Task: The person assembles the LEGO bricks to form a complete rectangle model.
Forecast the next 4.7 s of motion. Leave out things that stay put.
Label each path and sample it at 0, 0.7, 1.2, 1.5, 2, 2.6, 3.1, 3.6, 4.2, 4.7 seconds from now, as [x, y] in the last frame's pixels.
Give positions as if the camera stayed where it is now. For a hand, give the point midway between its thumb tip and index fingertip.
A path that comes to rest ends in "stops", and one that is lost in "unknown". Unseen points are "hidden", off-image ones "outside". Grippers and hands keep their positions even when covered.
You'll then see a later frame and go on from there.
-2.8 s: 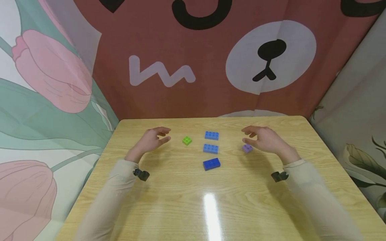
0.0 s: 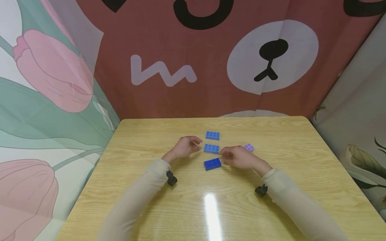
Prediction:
dark blue 2x4 brick: [212, 164] [212, 164] [212, 164] [213, 163] [218, 160] [222, 156] [221, 153] stops
right hand: [222, 159] [219, 161] [219, 162] [220, 161] [225, 159] [229, 156] [228, 153] [228, 153] [227, 150] [224, 141]

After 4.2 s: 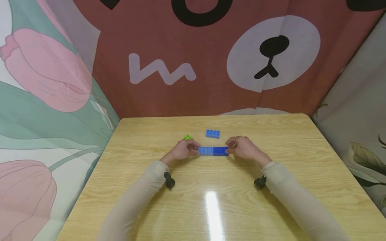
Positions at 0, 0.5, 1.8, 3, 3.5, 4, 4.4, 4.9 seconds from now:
light blue 2x4 brick: [213, 134] [213, 134] [213, 134] [213, 134] [214, 136] [213, 140] [214, 144] [214, 146]
right hand: [227, 148] [224, 140] [221, 134] [219, 135] [220, 136] [220, 140] [221, 144] [221, 147]

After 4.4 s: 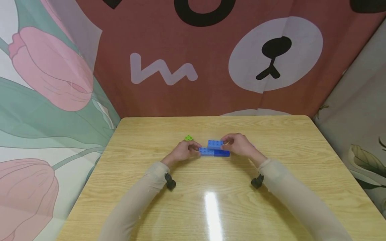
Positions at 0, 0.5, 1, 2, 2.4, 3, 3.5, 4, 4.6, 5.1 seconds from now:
left hand: [202, 152] [203, 152] [203, 151] [206, 148] [209, 147] stops

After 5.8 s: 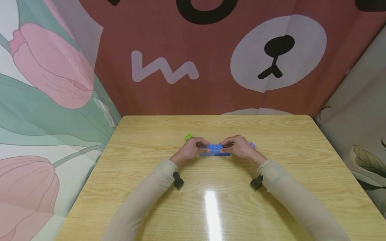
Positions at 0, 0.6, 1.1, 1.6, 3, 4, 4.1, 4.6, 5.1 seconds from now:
right hand: [221, 148] [221, 148] [221, 148] [226, 146] [250, 141] [252, 145] [252, 146] [251, 149] [251, 149]

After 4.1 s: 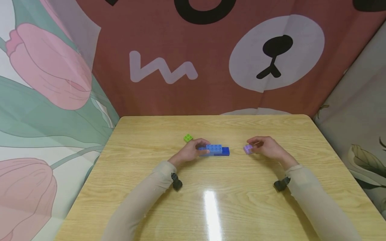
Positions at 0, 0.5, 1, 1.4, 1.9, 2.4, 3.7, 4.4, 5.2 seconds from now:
purple 2x2 brick: [248, 149] [247, 149] [246, 149] [242, 148] [237, 148] [230, 148] [226, 149] stops
right hand: [251, 146] [250, 149] [250, 149] [246, 148] [239, 148] [232, 148] [227, 148] stops

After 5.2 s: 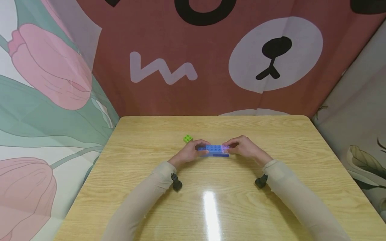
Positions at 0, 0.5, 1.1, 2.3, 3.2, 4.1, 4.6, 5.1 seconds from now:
lime green 2x2 brick: [188, 139] [188, 139] [188, 139] [189, 138] [189, 140] [196, 144] [201, 148] [202, 149]
left hand: [212, 148] [212, 148] [207, 144] [189, 137] [190, 139] [197, 144] [202, 148] [203, 149]

